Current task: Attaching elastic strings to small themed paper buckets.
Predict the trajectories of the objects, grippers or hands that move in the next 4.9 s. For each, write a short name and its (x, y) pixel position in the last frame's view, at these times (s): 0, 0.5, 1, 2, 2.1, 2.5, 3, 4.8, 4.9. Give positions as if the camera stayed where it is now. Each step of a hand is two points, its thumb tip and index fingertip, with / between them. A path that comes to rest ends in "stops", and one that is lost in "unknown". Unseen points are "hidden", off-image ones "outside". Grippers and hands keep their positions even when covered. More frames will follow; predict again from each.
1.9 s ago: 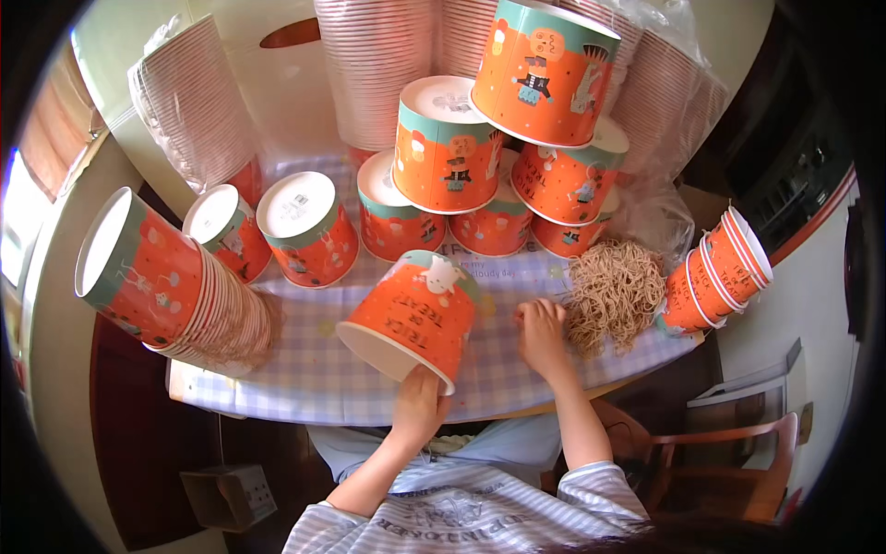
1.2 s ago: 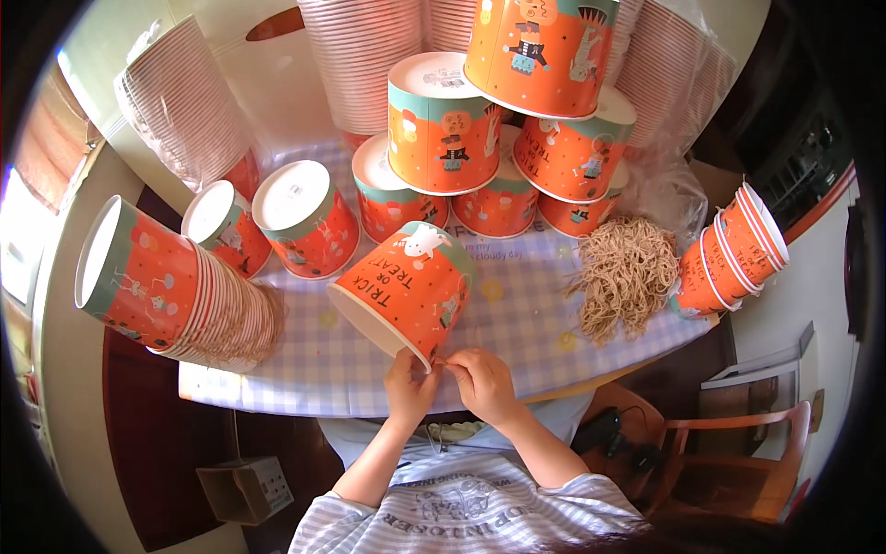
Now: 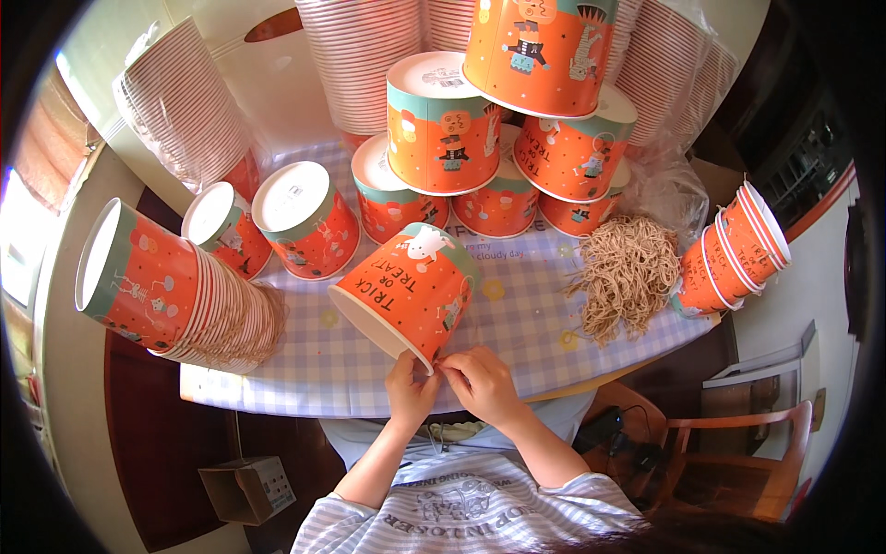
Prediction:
orange trick-or-treat paper bucket: (407, 292) (409, 294) (416, 298) (438, 305) (418, 298) (404, 295) (389, 300) (412, 324) (412, 324)
tan elastic string: (438, 363) (440, 365) (447, 369) (439, 368) (447, 363) (457, 361) (467, 373) (483, 317) (488, 323)
left hand: (436, 366)/(424, 350) (428, 373)/(430, 356) (437, 370)/(438, 365) (422, 354)/(419, 350) (417, 356)/(417, 352) (424, 373)/(430, 370) (454, 379)/(465, 375) (477, 330)/(480, 335) (479, 328)/(480, 335)
right hand: (447, 369)/(447, 363) (446, 368)/(452, 364) (452, 367)/(458, 363) (453, 382)/(480, 362) (471, 354)/(484, 345) (470, 369)/(480, 359) (469, 381)/(473, 381) (503, 333)/(494, 320) (500, 330)/(493, 316)

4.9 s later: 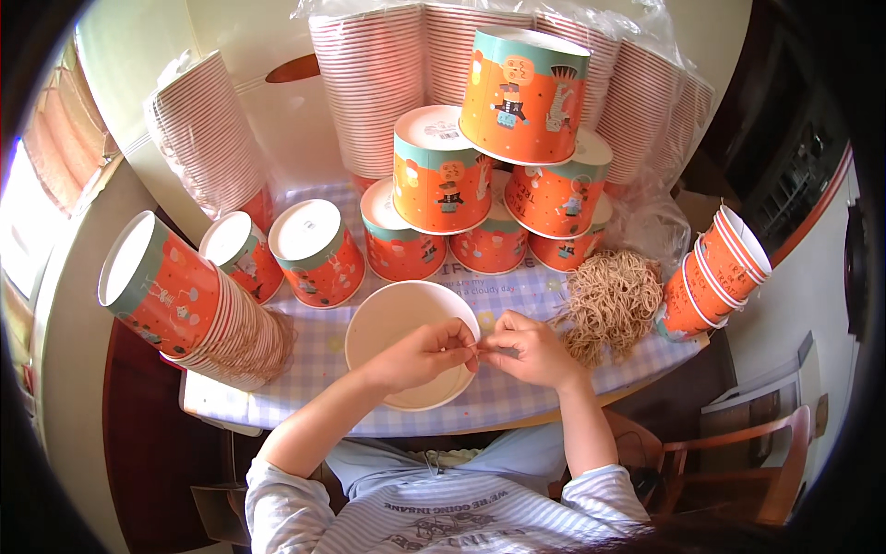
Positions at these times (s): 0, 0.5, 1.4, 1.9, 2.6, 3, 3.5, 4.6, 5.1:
left hand: (470, 350)/(472, 356) (466, 344)/(468, 345) (466, 344)/(461, 324) (471, 360)/(470, 352) (466, 348)/(472, 340) (471, 352)/(475, 339) (473, 351)/(470, 338) (474, 343)/(476, 337) (480, 349)/(477, 344)
right hand: (490, 353)/(483, 340) (490, 371)/(490, 367) (482, 350)/(484, 344) (479, 351)/(481, 349) (478, 351)/(481, 350) (479, 352)/(481, 350) (480, 350)/(485, 347) (492, 350)/(495, 345) (489, 351)/(491, 349)

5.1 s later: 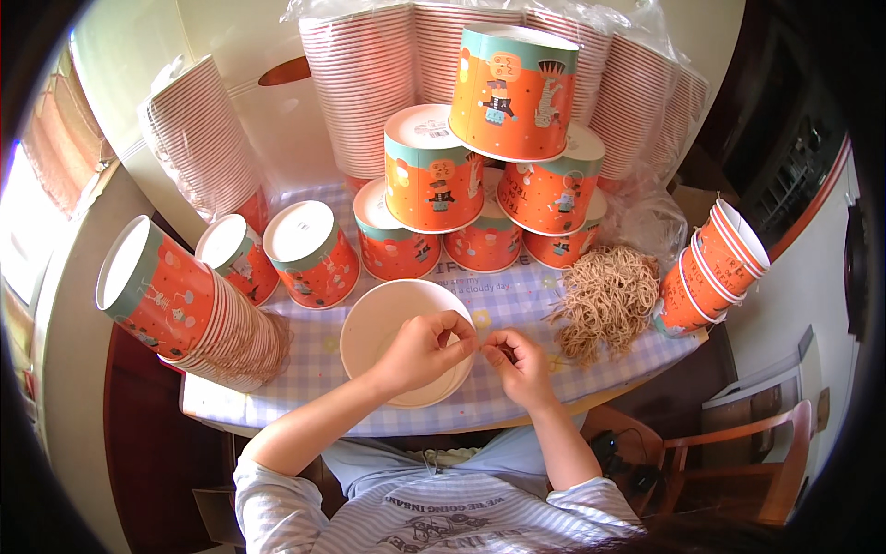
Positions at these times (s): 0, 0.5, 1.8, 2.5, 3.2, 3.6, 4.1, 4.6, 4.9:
orange trick-or-treat paper bucket: (407, 343) (407, 343) (418, 331) (434, 326) (437, 324) (412, 340) (416, 376) (412, 399) (406, 396)
tan elastic string: (479, 346) (474, 352) (441, 422) (436, 432) (448, 446) (469, 455) (501, 444) (491, 409) (495, 399)
left hand: (473, 347)/(471, 342) (466, 333)/(464, 333) (429, 435)/(421, 428) (437, 394)/(435, 394) (369, 370)/(373, 354) (347, 366)/(352, 359) (343, 378)/(347, 380) (343, 383)/(342, 384) (347, 371)/(359, 370)
right hand: (483, 349)/(485, 347) (479, 360)/(479, 359) (435, 445)/(436, 443) (433, 452)/(436, 452) (446, 503)/(454, 498) (522, 501)/(513, 496) (600, 440)/(598, 441) (628, 284)/(596, 269) (582, 294)/(538, 329)

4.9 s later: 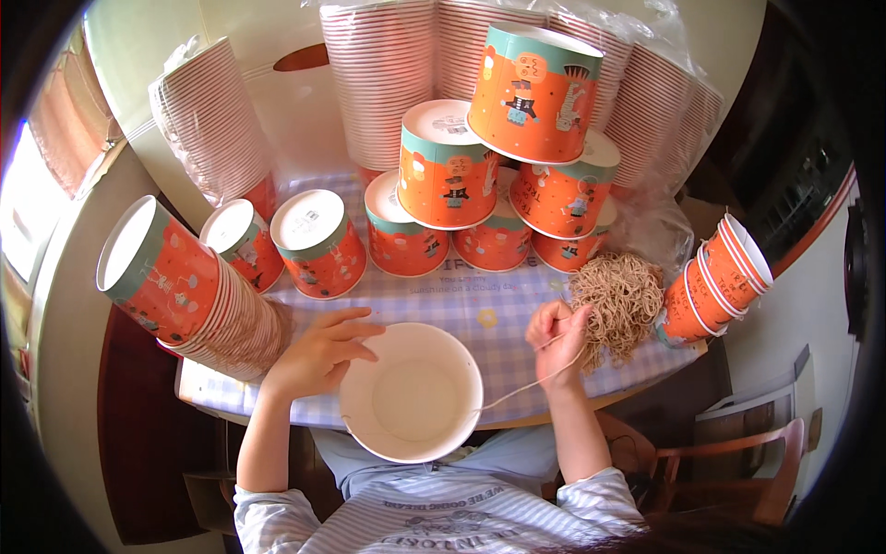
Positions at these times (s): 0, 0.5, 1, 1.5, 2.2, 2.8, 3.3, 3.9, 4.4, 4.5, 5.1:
tan elastic string: (501, 399) (481, 394) (483, 397) (480, 393) (468, 393) (468, 393) (467, 395) (475, 400) (467, 376) stops
left hand: (352, 363)/(365, 363) (463, 358)/(469, 344) (481, 356)/(479, 347) (475, 356)/(477, 346) (461, 343)/(461, 338) (463, 356)/(462, 349) (463, 371)/(455, 366) (479, 356)/(479, 363) (489, 363)/(490, 356) (484, 361)/(485, 356) (481, 354)/(481, 352)
right hand: (594, 299)/(547, 331) (551, 315)/(508, 327) (551, 326)/(504, 309) (486, 352)/(484, 351) (475, 356)/(471, 356) (475, 363)/(474, 358) (478, 366)/(478, 361) (505, 367)/(506, 364) (488, 353)/(493, 347) (485, 354)/(491, 343) (496, 350)/(502, 348)

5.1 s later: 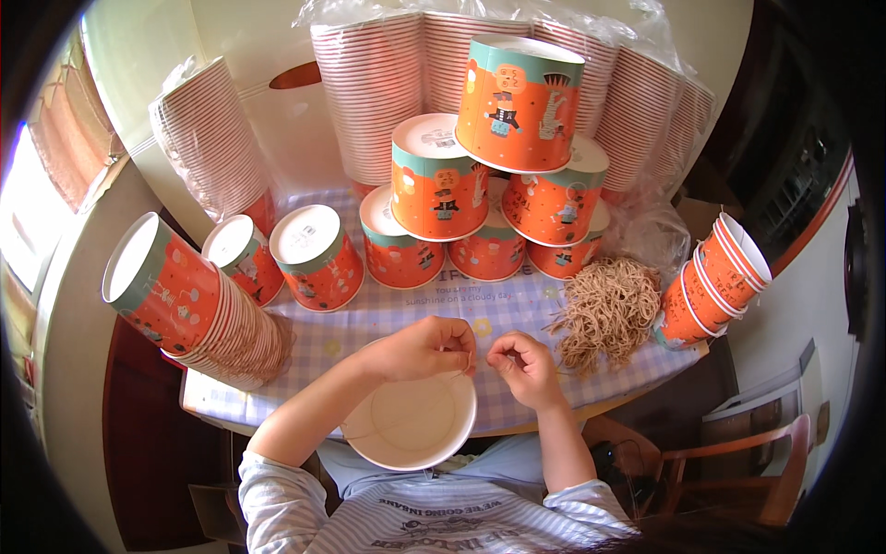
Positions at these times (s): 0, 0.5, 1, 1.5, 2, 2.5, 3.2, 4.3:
left hand: (470, 363)/(471, 360) (466, 369)/(458, 363) (474, 370)/(462, 357) (459, 375)/(454, 366) (457, 379)/(453, 375) (458, 381)/(453, 376) (463, 373)/(470, 363) (461, 372)/(464, 371)
right hand: (486, 358)/(492, 356) (468, 393)/(471, 389) (468, 369)/(482, 357) (474, 366)/(485, 356) (472, 371)/(486, 362) (474, 371)/(489, 362) (473, 373)/(490, 363) (475, 382)/(486, 379)

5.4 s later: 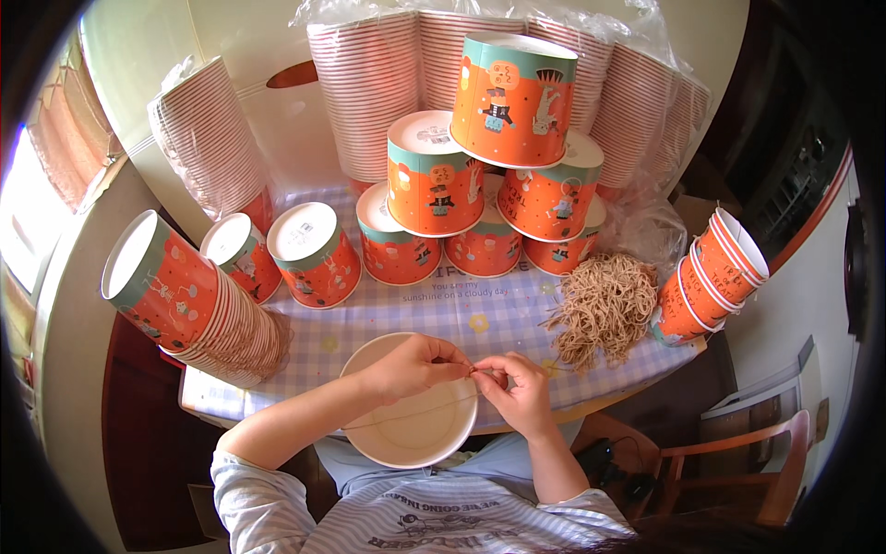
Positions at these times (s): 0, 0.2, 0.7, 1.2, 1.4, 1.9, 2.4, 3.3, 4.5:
orange trick-or-treat paper bucket: (407, 399) (407, 399) (407, 399) (407, 399) (407, 399) (407, 399) (407, 399) (404, 348) (406, 354)
tan elastic string: (460, 400) (459, 400) (457, 401) (457, 403) (458, 403) (457, 403) (466, 403) (462, 398) (444, 436)
left hand: (464, 371)/(470, 375) (464, 369)/(469, 372) (465, 376)/(473, 376) (465, 368)/(463, 370) (461, 361)/(461, 365) (459, 352)/(457, 356) (457, 352)/(452, 349) (344, 387)/(349, 375) (457, 420)/(463, 421)
right hand: (475, 376)/(479, 367) (478, 373)/(479, 363) (485, 368)/(484, 363) (485, 371)/(486, 365) (486, 372)/(488, 366) (484, 377)/(486, 372) (489, 377)/(491, 373) (455, 430)/(469, 416) (452, 447)/(470, 436)

